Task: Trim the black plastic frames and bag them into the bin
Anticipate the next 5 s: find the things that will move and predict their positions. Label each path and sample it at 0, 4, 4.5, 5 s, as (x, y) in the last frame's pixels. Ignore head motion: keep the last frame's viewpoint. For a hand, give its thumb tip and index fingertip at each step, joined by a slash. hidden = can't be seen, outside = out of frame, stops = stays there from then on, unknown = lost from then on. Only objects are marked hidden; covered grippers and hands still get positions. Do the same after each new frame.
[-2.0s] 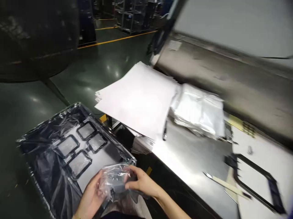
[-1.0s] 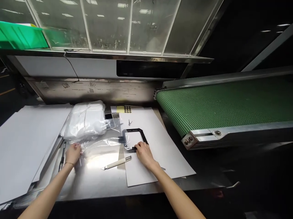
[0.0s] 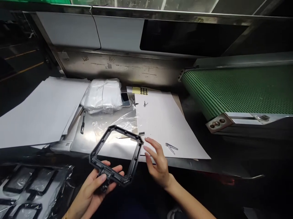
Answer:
black plastic frame: (116, 155) hidden hidden (118, 177)
metal nail clipper: (171, 147) (130, 213) (152, 156) (136, 165)
right hand: (148, 152)/(141, 147) (133, 217)/(117, 203) (152, 158)/(147, 154) (137, 164)/(133, 163)

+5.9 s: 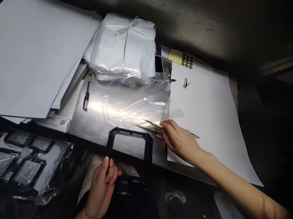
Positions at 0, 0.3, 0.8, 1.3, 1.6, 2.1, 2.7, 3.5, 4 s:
black plastic frame: (129, 158) (129, 154) (128, 154) (128, 154) stops
cream-handled craft knife: (163, 127) (143, 137) (141, 134) (140, 134) (140, 134) (140, 137) (145, 138) (142, 139) (162, 128)
left hand: (108, 157)/(115, 167) (107, 156)/(114, 165) (107, 156)/(116, 163) (107, 155)/(116, 161) (107, 156)/(115, 163) (107, 154)/(115, 165) (108, 155)/(116, 166) (107, 154)/(117, 163) (108, 154)/(116, 162)
right hand: (162, 131)/(157, 127) (157, 143)/(138, 135) (150, 136)/(137, 134) (150, 136)/(138, 134) (150, 137)/(138, 134) (148, 140)/(139, 138) (156, 146)/(146, 143) (139, 140)/(139, 147) (130, 134)/(128, 133)

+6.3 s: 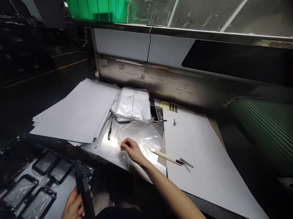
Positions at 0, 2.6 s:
black plastic frame: (84, 190) outside
clear plastic bag: (137, 137) outside
left hand: (92, 185)/(91, 187) outside
right hand: (122, 144)/(122, 146) outside

